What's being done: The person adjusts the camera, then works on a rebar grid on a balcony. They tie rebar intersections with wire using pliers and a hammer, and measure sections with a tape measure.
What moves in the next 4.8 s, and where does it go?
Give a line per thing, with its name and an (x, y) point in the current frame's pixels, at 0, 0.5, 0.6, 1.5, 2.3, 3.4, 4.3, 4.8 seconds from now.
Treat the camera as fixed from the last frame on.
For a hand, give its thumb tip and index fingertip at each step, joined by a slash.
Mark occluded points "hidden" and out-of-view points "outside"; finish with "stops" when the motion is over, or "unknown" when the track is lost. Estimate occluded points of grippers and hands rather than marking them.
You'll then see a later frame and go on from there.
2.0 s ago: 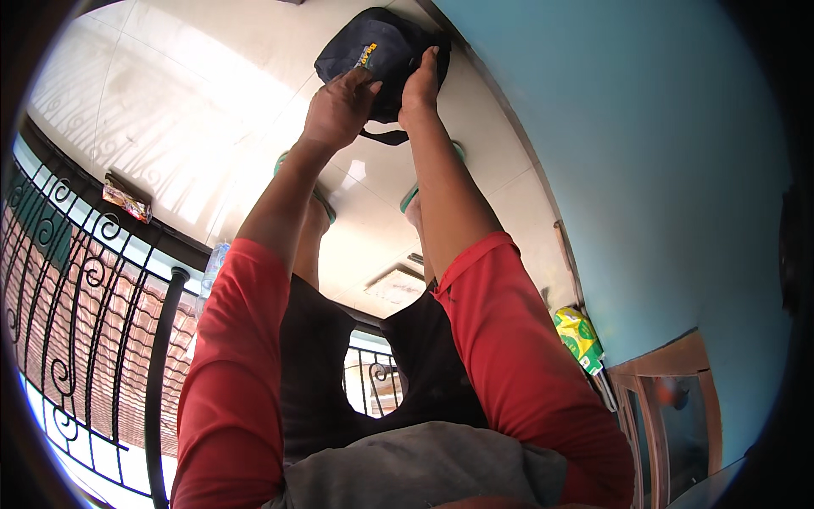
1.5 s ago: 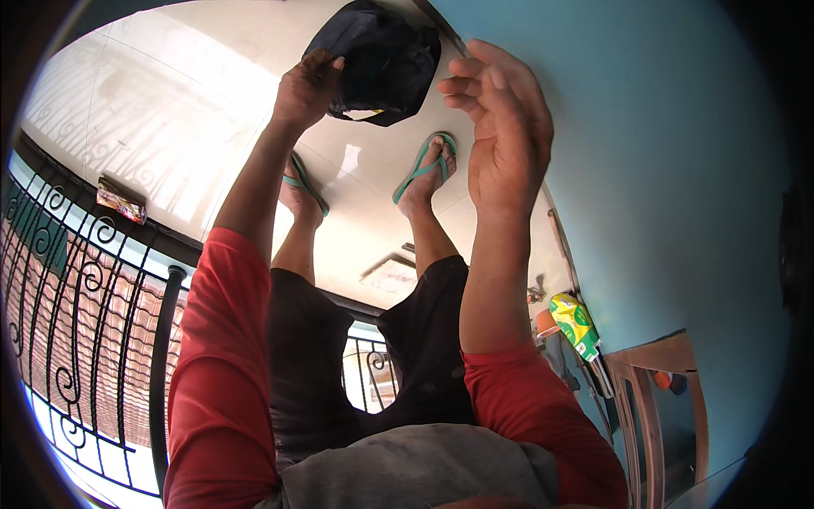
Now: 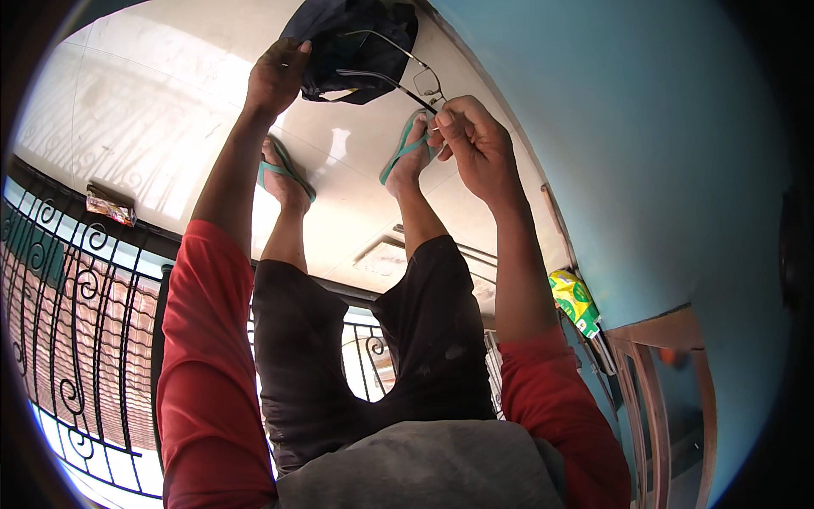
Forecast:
dark navy bag with yellow logo: (350, 46) (345, 47) (345, 47) (351, 42) (375, 74) hidden hidden hidden
left hand: (309, 47)/(303, 49) (326, 52)/(317, 55) (329, 53)/(320, 56) (357, 76)/(350, 66) (202, 279)/(200, 273) (498, 258)/(482, 248) (574, 266)/(572, 250) (571, 282)/(571, 270)
right hand: (442, 117)/(441, 123) (395, 68)/(400, 63) (385, 69)/(387, 62) (369, 78)/(372, 74) (473, 323)/(468, 323) (446, 347)/(440, 332) (507, 352)/(497, 346) (526, 352)/(518, 346)

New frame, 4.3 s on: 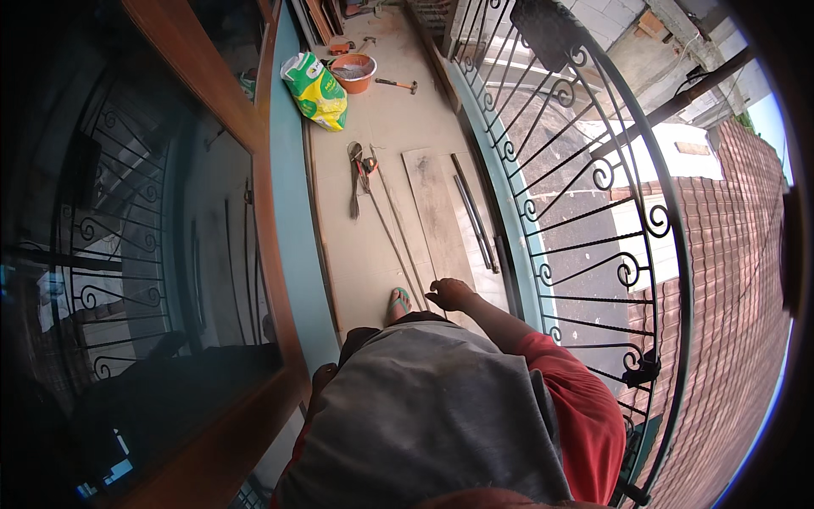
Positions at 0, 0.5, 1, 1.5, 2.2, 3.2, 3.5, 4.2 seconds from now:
left hand: (335, 364)/(335, 367) (323, 295)/(322, 301) (330, 36)/(337, 38) outside outside outside outside outside
right hand: (427, 296)/(434, 291) (403, 206)/(410, 207) (449, 181)/(454, 187) (445, 65)/(450, 72) outside outside stops

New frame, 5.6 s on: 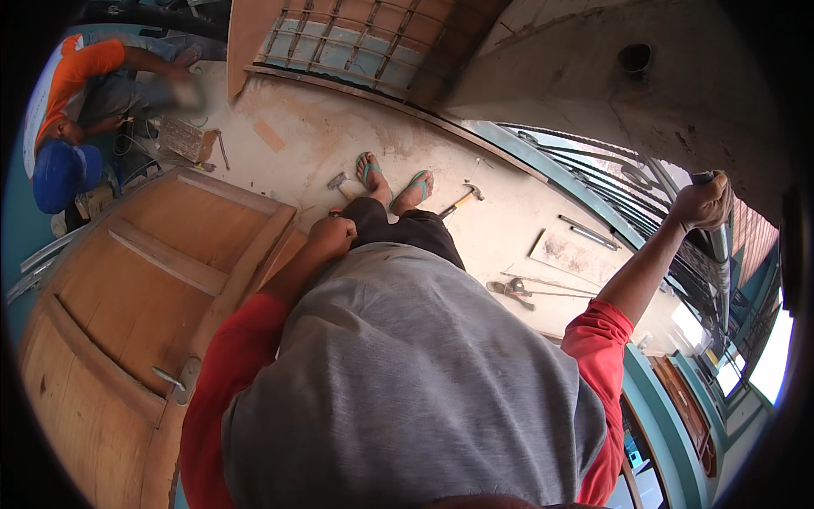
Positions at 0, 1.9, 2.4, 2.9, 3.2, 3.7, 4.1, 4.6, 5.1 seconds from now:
long wooden plank: (426, 118) (431, 113) (434, 117) (437, 116) (432, 113) (437, 109) (442, 113) stops
left hand: (354, 239)/(352, 241) (365, 92)/(367, 87) stops

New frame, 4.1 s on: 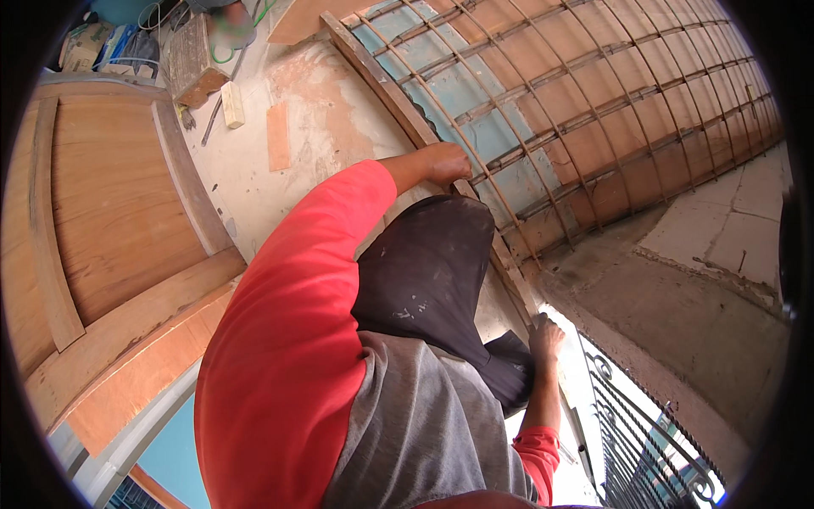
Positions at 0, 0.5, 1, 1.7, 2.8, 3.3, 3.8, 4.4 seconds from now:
long wooden plank: (501, 258) (502, 261) (505, 264) (496, 240) (492, 241) stops
left hand: (448, 187)/(456, 177) (450, 185)/(456, 179) (454, 178)/(457, 178) (451, 180)/(452, 181) (412, 108)/(408, 70) (423, 162)/(473, 113) (441, 183)/(475, 149) (440, 183)/(474, 150)
right hand: (531, 323)/(539, 319) (527, 329)/(540, 318) (502, 282)/(514, 266) (495, 253)/(497, 247) (482, 251)/(507, 228) (484, 246)/(521, 221) stops

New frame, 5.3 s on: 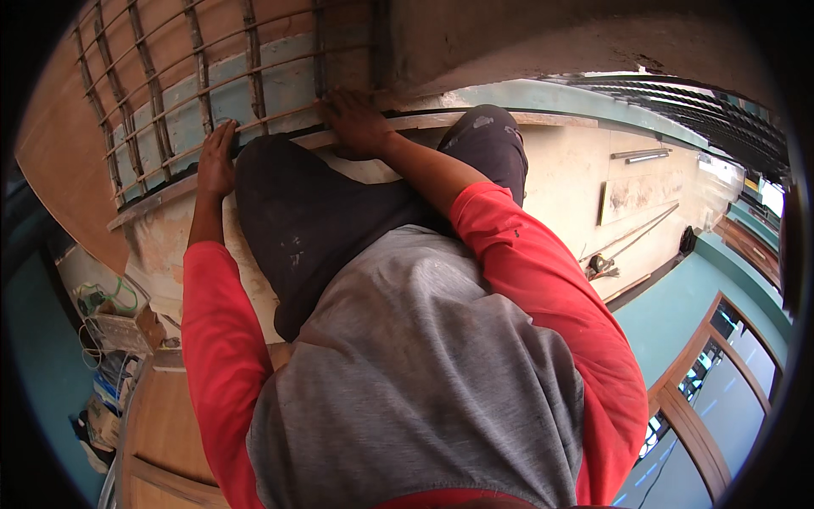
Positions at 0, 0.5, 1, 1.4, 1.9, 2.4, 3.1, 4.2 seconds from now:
long wooden plank: (362, 131) (380, 125) (384, 124) (397, 120) (398, 116) (385, 119) (384, 121) (496, 114)
left hand: (230, 152)/(235, 120) (234, 154)/(230, 123) (220, 154)/(213, 119) (342, 145)/(329, 85) (346, 144)/(342, 94) (354, 142)/(352, 96) (349, 140)/(347, 98) (332, 1)/outside
right hand: (335, 139)/(321, 103) (352, 138)/(346, 124) (442, 128)/(443, 116) (521, 165)/(523, 167) (493, 177)/(494, 171) (479, 213)/(479, 209) (476, 202)/(477, 197) (525, 256)/(533, 261)

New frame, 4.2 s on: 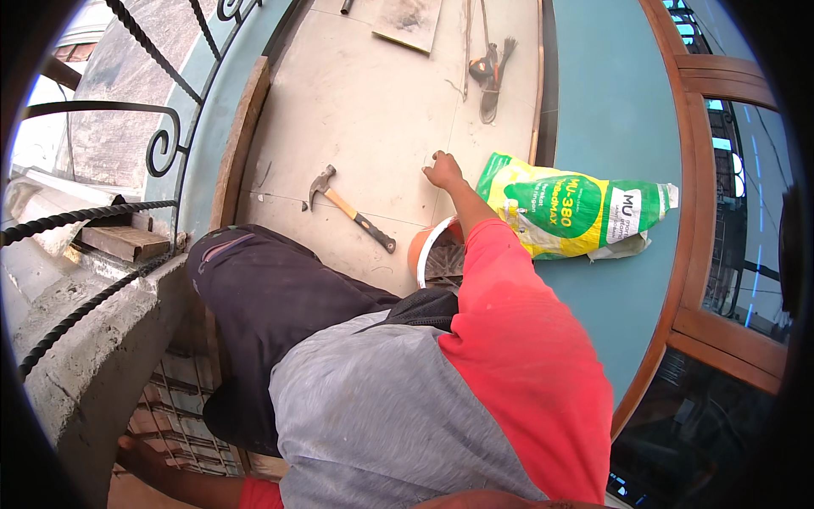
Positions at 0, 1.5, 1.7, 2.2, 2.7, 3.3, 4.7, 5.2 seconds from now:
bundle of tie wire: (496, 83) (495, 76) (492, 76) (452, 97) (444, 117) stops
left hand: (122, 409)/(103, 400) (103, 461)/(80, 447) (102, 461)/(79, 447) (101, 476)/(97, 462) (102, 447)/(86, 454) (116, 448)/(94, 452) (118, 402)/(78, 396) (120, 396)/(79, 400)
right hand: (423, 169)/(436, 157) (461, 137)/(478, 100) (457, 139)/(472, 112) (426, 146)/(434, 131) (430, 160)/(434, 146) (423, 141)/(428, 134) (438, 128)/(447, 127) (435, 136)/(439, 131)

